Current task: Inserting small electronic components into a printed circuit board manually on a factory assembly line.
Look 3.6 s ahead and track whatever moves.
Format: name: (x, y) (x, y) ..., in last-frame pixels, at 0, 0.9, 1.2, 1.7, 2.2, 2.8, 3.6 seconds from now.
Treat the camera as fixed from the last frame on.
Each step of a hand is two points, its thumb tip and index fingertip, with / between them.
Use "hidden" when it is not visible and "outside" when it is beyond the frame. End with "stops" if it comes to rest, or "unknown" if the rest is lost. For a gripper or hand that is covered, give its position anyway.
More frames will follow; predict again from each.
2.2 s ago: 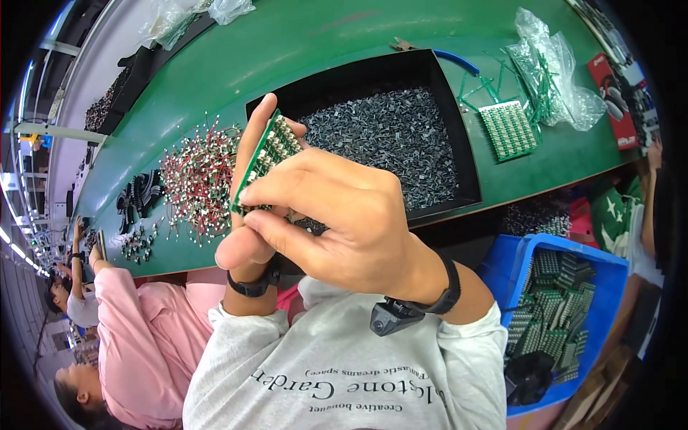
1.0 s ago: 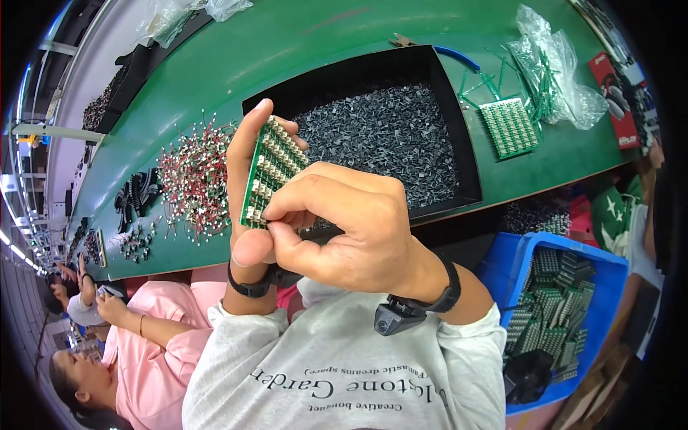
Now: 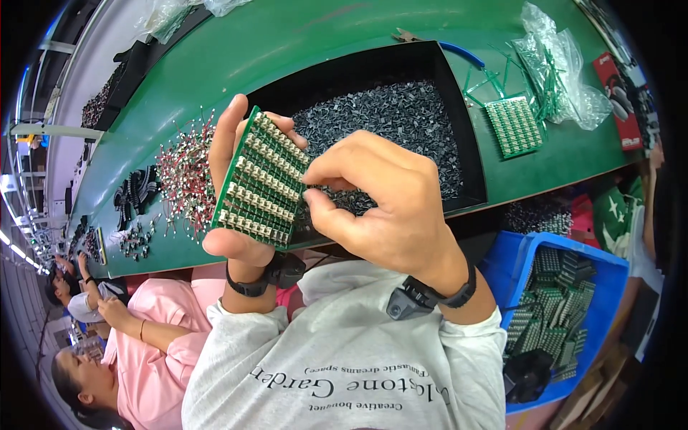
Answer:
green circuit board panel: (261, 180) (257, 178) (257, 180) (257, 164) (262, 160) (273, 169) (289, 178)
left hand: (195, 288)/(235, 100) (190, 262)/(228, 99) (185, 260)/(227, 99) (203, 201)/(232, 89) (233, 216)/(285, 110) (244, 211)/(288, 103) (281, 223)/(308, 126)
right hand: (316, 191)/(314, 177) (294, 238)/(285, 223) (297, 239)/(294, 231) (281, 230)/(267, 173) (324, 182)/(307, 138) (336, 174)/(330, 156) (331, 147)/(328, 137)

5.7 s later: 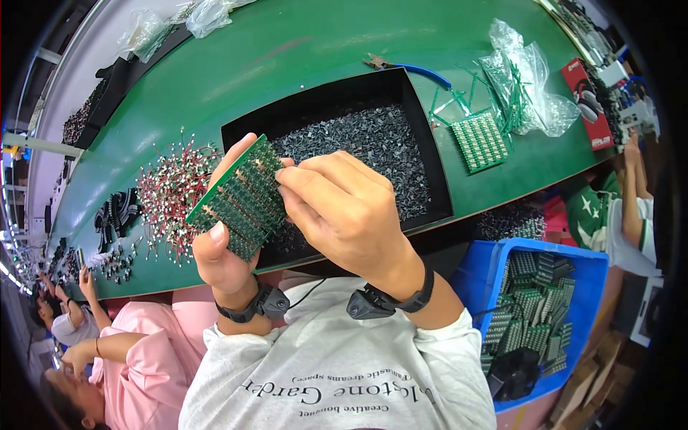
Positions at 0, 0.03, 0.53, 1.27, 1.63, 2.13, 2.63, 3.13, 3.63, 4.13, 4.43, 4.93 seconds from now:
left hand: (219, 228)/(246, 137) (219, 228)/(246, 138) (218, 230)/(247, 140) (222, 231)/(254, 140) (233, 236)/(260, 146) (214, 228)/(247, 139) (214, 230)/(242, 139) (202, 228)/(236, 136) (192, 229)/(229, 137) (194, 230)/(228, 136) (199, 230)/(232, 139) (220, 229)/(246, 137)
right hand: (292, 189)/(287, 176) (293, 189)/(288, 177) (292, 189)/(288, 177) (297, 195)/(294, 184) (300, 194)/(298, 187) (316, 188)/(316, 177) (295, 199)/(293, 190) (318, 201)/(317, 192) (296, 209)/(292, 199) (304, 209)/(303, 191) (299, 210)/(300, 196) (303, 187)/(304, 173)

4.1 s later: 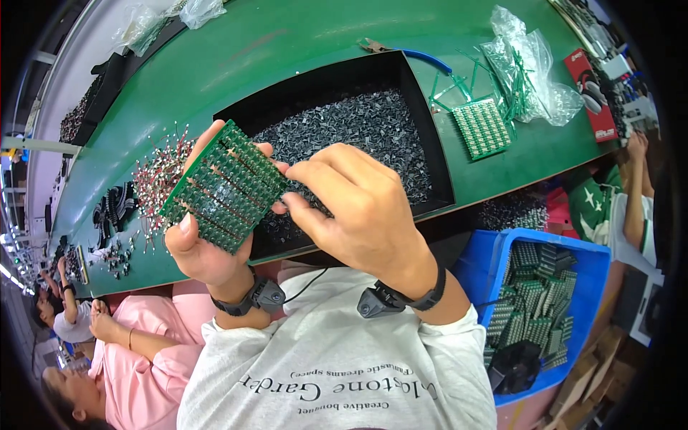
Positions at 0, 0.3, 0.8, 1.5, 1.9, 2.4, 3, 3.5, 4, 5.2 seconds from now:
green circuit board panel: (225, 187) (229, 189) (239, 190) (252, 194) (253, 200) (244, 193) (241, 194) stops
left hand: (184, 221)/(220, 123) (189, 220)/(225, 126) (210, 219)/(239, 124) (252, 235)/(259, 134) (251, 245)/(257, 140) (224, 225)/(242, 130) (230, 232)/(243, 136) (217, 226)/(235, 129) (223, 232)/(238, 135) (213, 229)/(233, 134)
right hand: (300, 197)/(297, 178) (295, 197)/(294, 183) (298, 174)/(298, 158) (280, 179)/(273, 167) (285, 185)/(279, 178) (302, 176)/(304, 167) (272, 188)/(266, 180) (292, 180)/(298, 170) (283, 175)/(284, 172) (296, 193)/(297, 191)

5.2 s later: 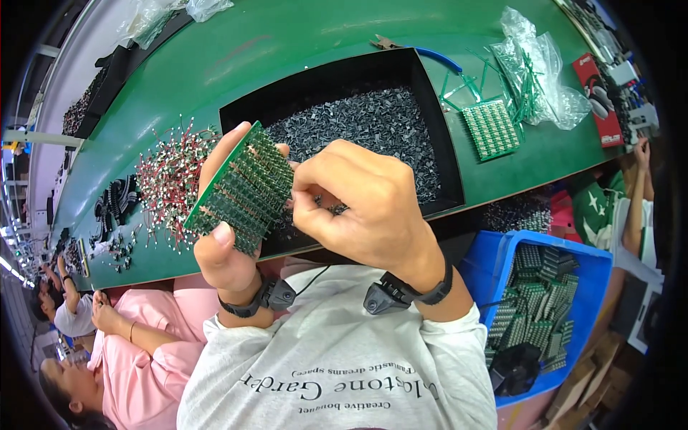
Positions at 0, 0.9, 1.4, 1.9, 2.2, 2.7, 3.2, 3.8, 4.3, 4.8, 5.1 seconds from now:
green circuit board panel: (243, 189) (234, 184) (233, 188) (231, 183) (230, 182) (228, 185) (240, 188) stops
left hand: (219, 226)/(240, 128) (209, 219)/(231, 123) (209, 223)/(233, 125) (202, 217)/(227, 123) (194, 217)/(225, 125) (193, 221)/(221, 124) (225, 227)/(243, 129) (221, 223)/(237, 124) (222, 225)/(245, 124) (228, 228)/(240, 125) (217, 225)/(236, 121)
right hand: (304, 190)/(305, 188) (291, 199)/(289, 188) (280, 201)/(274, 190) (300, 193)/(299, 181) (288, 209)/(278, 195) (323, 189)/(321, 186) (258, 191)/(242, 177) (290, 182)/(284, 179) (258, 198)/(252, 189) (288, 192)/(284, 191) (292, 193)/(281, 182)

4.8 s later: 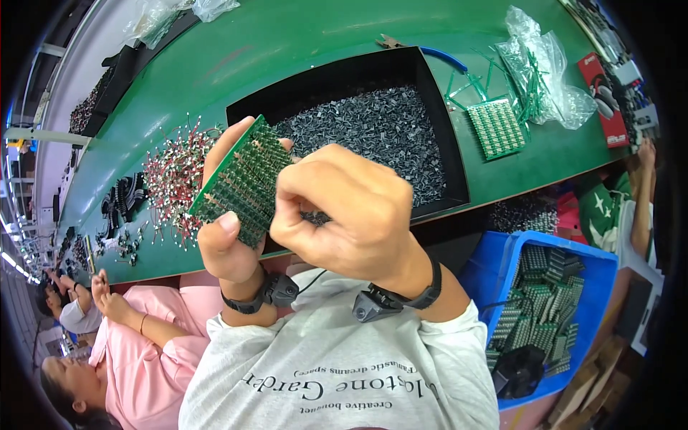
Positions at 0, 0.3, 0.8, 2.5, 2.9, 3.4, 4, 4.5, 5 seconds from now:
left hand: (232, 222)/(245, 123) (221, 219)/(241, 119) (227, 224)/(251, 122) (155, 219)/(242, 123) (151, 210)/(235, 122) (146, 209)/(233, 117) (146, 218)/(231, 123) (142, 227)/(233, 122) (171, 233)/(256, 128)
right hand: (292, 188)/(288, 186) (296, 189)/(285, 178) (268, 206)/(263, 197) (273, 213)/(263, 202) (319, 194)/(314, 188) (279, 216)/(270, 202) (320, 186)/(310, 180) (316, 188)/(319, 188) (249, 209)/(235, 196)

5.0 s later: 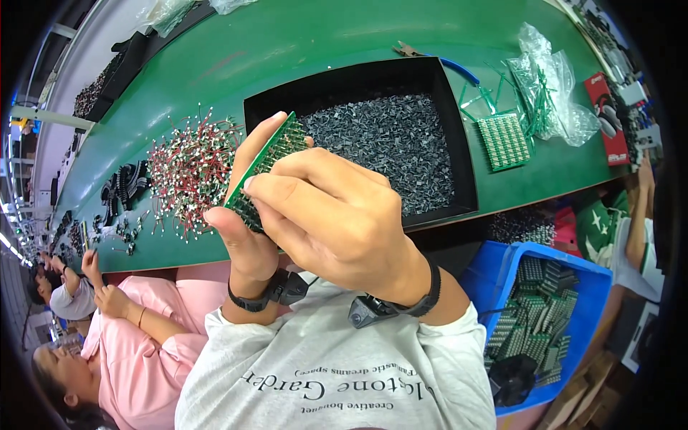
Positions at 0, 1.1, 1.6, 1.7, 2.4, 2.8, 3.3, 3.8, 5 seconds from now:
left hand: (186, 221)/(277, 122) (172, 221)/(271, 121) (172, 220)/(262, 118) (172, 220)/(263, 117) (165, 221)/(261, 119) (168, 221)/(262, 117) (171, 230)/(258, 121) (163, 224)/(245, 118) (164, 231)/(251, 119)
right hand: (268, 203)/(257, 188) (271, 217)/(264, 201) (318, 192)/(315, 185) (315, 195)/(313, 187) (297, 202)/(300, 195) (278, 222)/(273, 211) (276, 219)/(270, 212) (325, 198)/(313, 191) (296, 234)/(289, 225)

